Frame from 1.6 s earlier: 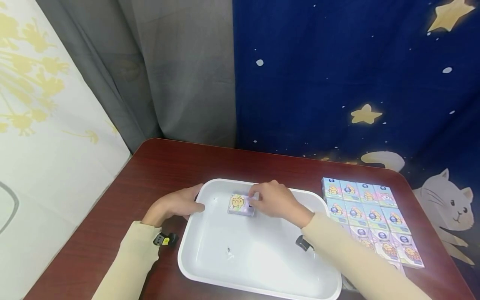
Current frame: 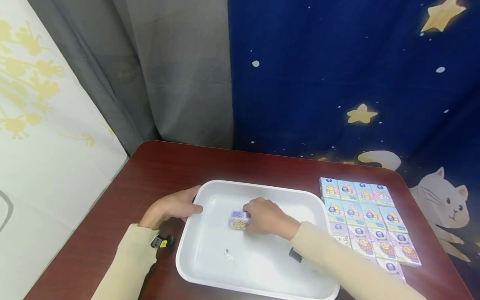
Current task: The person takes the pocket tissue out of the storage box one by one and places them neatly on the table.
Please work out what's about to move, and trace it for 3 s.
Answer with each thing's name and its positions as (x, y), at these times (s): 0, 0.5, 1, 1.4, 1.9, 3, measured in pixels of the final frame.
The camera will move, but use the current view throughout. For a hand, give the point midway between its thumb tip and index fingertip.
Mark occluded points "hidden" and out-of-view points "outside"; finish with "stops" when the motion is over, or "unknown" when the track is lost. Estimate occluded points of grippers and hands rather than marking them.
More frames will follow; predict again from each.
purple pocket tissue pack: (241, 220) (255, 217) (275, 217) (285, 215) (306, 219) (360, 240)
right hand: (242, 223) (258, 219) (271, 214) (281, 208) (301, 211) (357, 230)

